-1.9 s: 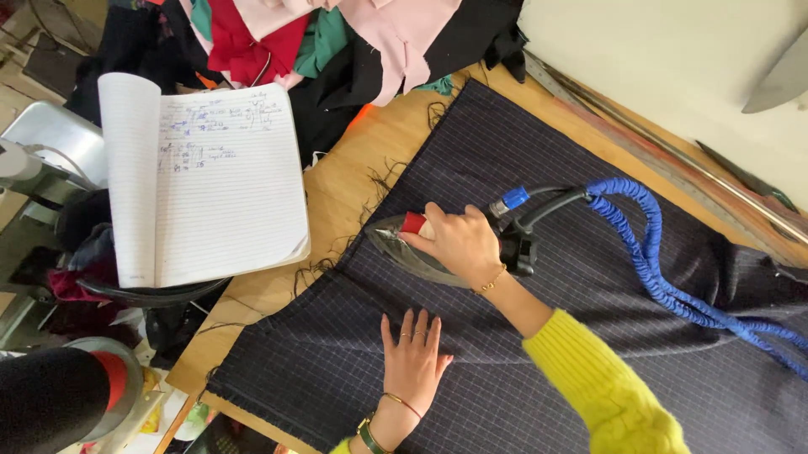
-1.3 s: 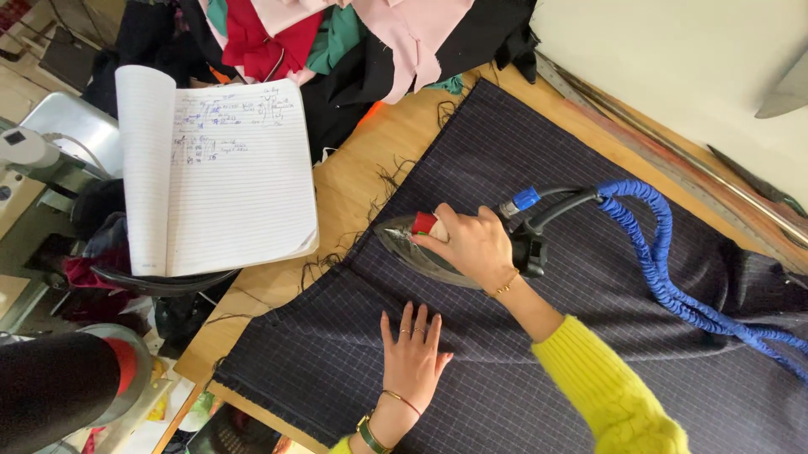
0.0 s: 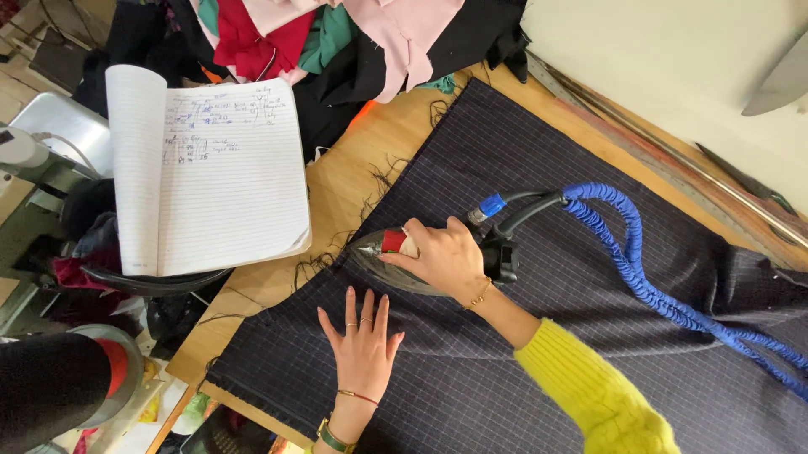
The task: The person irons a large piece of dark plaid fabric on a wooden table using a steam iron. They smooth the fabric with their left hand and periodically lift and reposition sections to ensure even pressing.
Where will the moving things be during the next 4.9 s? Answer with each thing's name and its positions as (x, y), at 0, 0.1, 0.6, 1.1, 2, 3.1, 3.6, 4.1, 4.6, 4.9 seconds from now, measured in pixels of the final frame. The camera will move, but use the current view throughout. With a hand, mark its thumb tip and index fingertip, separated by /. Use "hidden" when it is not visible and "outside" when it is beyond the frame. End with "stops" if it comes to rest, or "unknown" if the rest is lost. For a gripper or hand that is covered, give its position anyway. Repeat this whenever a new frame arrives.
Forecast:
steam iron with blue hose: (424, 260) (425, 259) (486, 262) (462, 208) (494, 233) (477, 160) (478, 159) (477, 159) (481, 157) (484, 147)
left hand: (403, 332)/(385, 298) (406, 333)/(387, 298) (445, 329)/(432, 303) (575, 419)/(569, 407) (572, 411)/(566, 408) (567, 412)/(558, 408) (571, 409)/(554, 406) stops
right hand: (380, 260)/(415, 235) (379, 259)/(417, 243) (448, 260)/(484, 241) (424, 188)/(458, 175) (459, 225)/(495, 212) (444, 134)/(480, 131) (445, 133)/(481, 127) (444, 134)/(481, 126) (446, 130)/(482, 123) (451, 119)/(487, 113)

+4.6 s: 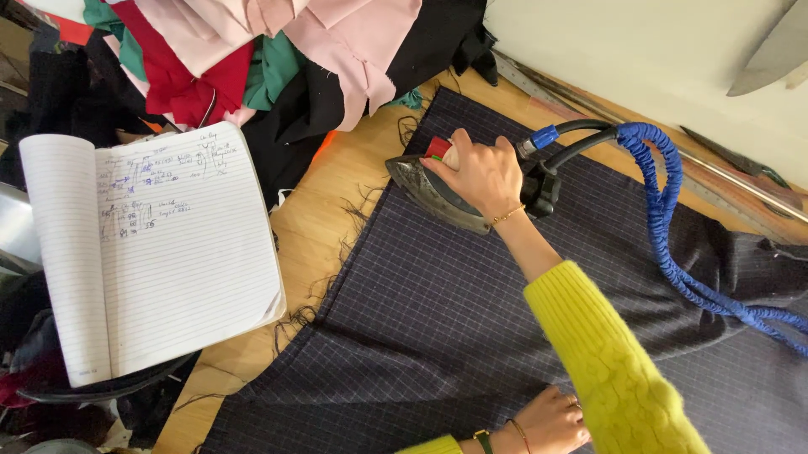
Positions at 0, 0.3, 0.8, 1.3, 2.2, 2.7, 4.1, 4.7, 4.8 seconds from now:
steam iron with blue hose: (465, 185) (467, 174) (483, 246) (512, 251) (493, 152) (493, 151) (483, 200) (459, 241) (459, 242)
left hand: (591, 434)/(572, 437) (591, 435)/(571, 439) (590, 434)/(582, 428) (589, 435)/(583, 428) (592, 443)/(572, 441) (588, 432)/(581, 440) (590, 438)/(589, 435) stops
right hand: (423, 161)/(461, 148) (426, 148)/(465, 136) (445, 229)/(481, 212) (479, 228)/(519, 214) (464, 105)/(507, 87) (464, 103)/(508, 88) (441, 174)/(484, 168) (418, 224)/(459, 217) (420, 224)/(459, 213)

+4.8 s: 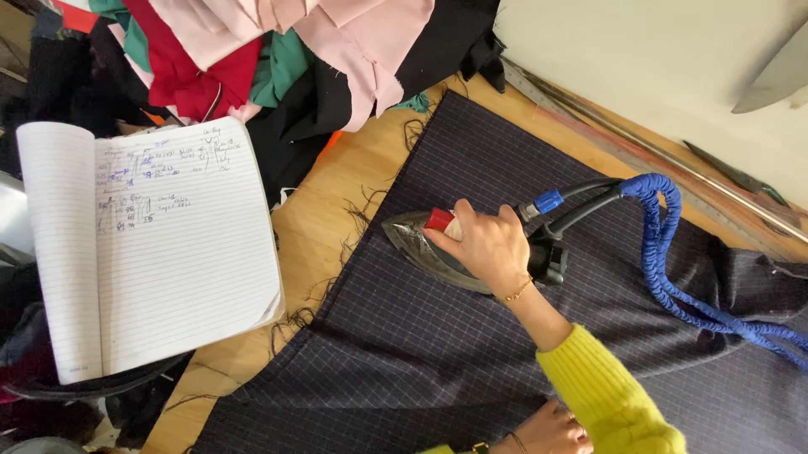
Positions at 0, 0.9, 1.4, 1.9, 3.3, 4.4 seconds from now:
steam iron with blue hose: (465, 250) (538, 201) (582, 294) (582, 230) (511, 146) (666, 231)
left hand: (583, 447)/(582, 446) outside/(581, 453) outside/(578, 453) outside/(578, 453) outside/(599, 453) outside
right hand: (425, 230)/(465, 221) (507, 184)/(541, 171) (557, 322)/(585, 288) (547, 201)/(590, 194) (493, 99)/(525, 99) (657, 195)/(688, 191)

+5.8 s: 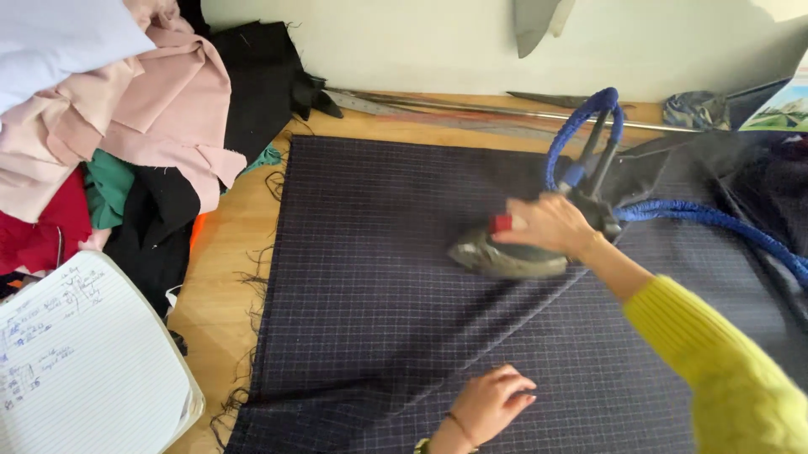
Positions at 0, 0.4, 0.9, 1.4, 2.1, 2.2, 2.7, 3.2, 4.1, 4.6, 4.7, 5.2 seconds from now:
steam iron with blue hose: (524, 245) (632, 350) (673, 372) (624, 346) (624, 346) (624, 346) (624, 346) (624, 346) (624, 346) (664, 372) (650, 369) (538, 268)
dark plaid fabric: (505, 309) (505, 309) (518, 294) (502, 288) (448, 251) (442, 244) (449, 259) (461, 271) (481, 297) stops
left hand: (533, 397)/(532, 390) (353, 272)/(352, 265) (317, 189)/(302, 173) (326, 147)/(324, 143) (256, 87)/(257, 85) (231, 67)/(227, 59) (237, 72)/(234, 70) (401, 206)/(393, 178) (476, 395)/(463, 353) (513, 449)/(504, 404) (519, 451)/(507, 406) outside/(531, 424)
right hand: (496, 241)/(522, 218) (612, 350)/(633, 324) (675, 368)/(682, 357) (599, 169)/(591, 155) (631, 116)/(623, 107) (639, 107)/(624, 96) (602, 117)/(595, 108) (461, 179)/(458, 163) (663, 370)/(681, 322) (636, 357)/(669, 352) (614, 350)/(654, 347) (504, 236)/(542, 232)

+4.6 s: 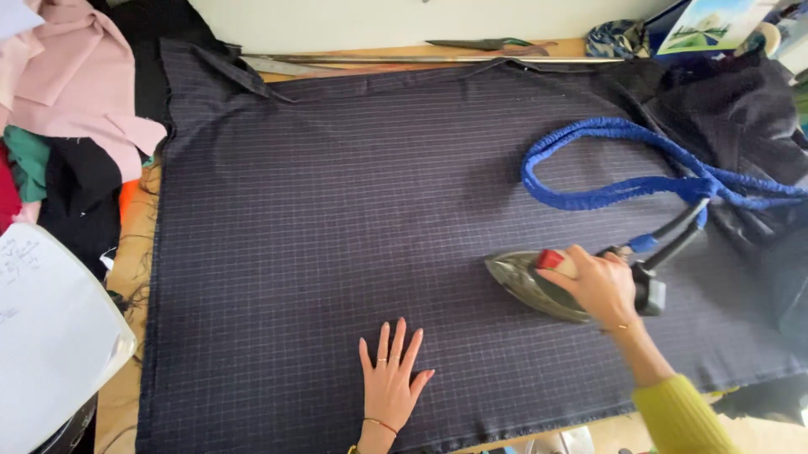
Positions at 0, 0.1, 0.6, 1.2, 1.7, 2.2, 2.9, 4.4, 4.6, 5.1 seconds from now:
steam iron with blue hose: (563, 282) (547, 280) (444, 201) (433, 210) (415, 261) (390, 215) (388, 211) (379, 200) (385, 251) (369, 291)
left hand: (435, 370)/(421, 329) (440, 371)/(424, 331) (461, 384)/(448, 345) (460, 386)/(446, 347) (457, 398)/(447, 363) outside outside (410, 410)/(380, 384) (408, 415)/(378, 390) (314, 439)/(269, 431)
right hand: (543, 273)/(574, 266) (520, 269)/(556, 261) (411, 174)/(446, 167) (397, 193)/(431, 180) (378, 254)/(414, 238) (349, 198)/(387, 180) (349, 199)/(387, 179) (337, 191)/(369, 168) (347, 254)/(374, 226) (334, 300)/(366, 268)

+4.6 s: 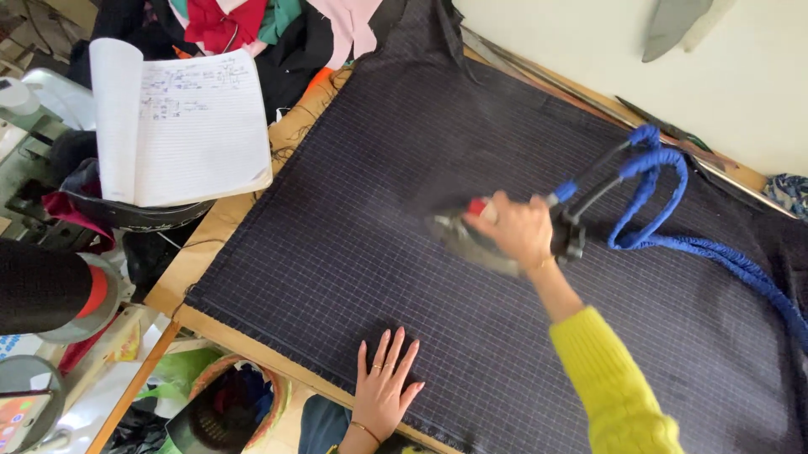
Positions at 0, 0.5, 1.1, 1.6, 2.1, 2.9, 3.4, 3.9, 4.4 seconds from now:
steam iron with blue hose: (497, 236) (470, 256) (461, 199) (460, 250) (479, 279) (509, 136) (515, 229) (555, 401) (629, 342)
left hand: (423, 382)/(418, 342) (342, 344)/(316, 314) (292, 330)/(257, 314) (257, 305)/(224, 302) (405, 290)/(382, 257) (413, 286)/(395, 249) (415, 288)/(399, 251) (460, 323)/(455, 283) (481, 362)/(485, 319)
right hand: (464, 219)/(501, 211) (437, 245)/(477, 238) (433, 171)/(469, 170) (425, 236)/(465, 229) (444, 271)/(478, 260) (484, 106)/(516, 113) (484, 217)/(521, 207) (520, 390)/(562, 403) (605, 314)/(643, 330)

